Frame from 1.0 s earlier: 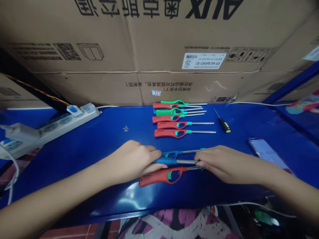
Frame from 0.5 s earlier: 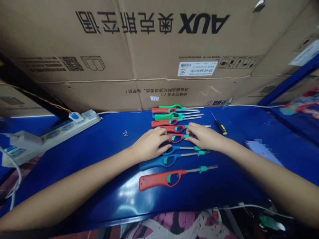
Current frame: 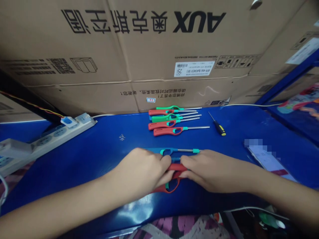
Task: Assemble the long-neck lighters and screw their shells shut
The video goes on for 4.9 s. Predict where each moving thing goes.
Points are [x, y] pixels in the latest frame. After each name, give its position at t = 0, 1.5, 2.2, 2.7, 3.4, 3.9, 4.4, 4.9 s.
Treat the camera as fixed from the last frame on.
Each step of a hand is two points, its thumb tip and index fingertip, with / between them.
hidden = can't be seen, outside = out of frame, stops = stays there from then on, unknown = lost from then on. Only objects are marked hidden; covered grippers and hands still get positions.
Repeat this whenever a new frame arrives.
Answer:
red long-neck lighter: [174, 168] [155, 162] [164, 152] [160, 136] stops
red long-neck lighter: [170, 131] [170, 131] [170, 131] [171, 129] [153, 164] [167, 142] [159, 141] [159, 141]
red long-neck lighter: [164, 125] [164, 125] [164, 125] [164, 125] [164, 125] [166, 126] [169, 154] [164, 161]
left hand: [172, 172]/[161, 172] [143, 164]/[133, 168] [162, 151]/[155, 153] [167, 140]/[167, 131] [154, 167]/[142, 170] [166, 139]/[164, 137] [168, 160]/[158, 160] [163, 162]/[156, 160]
right hand: [182, 177]/[190, 176] [199, 158]/[198, 155] [187, 138]/[189, 142] [184, 132]/[186, 130] [195, 167]/[195, 169] [179, 126]/[179, 124] [182, 162]/[185, 162] [183, 124]/[180, 123]

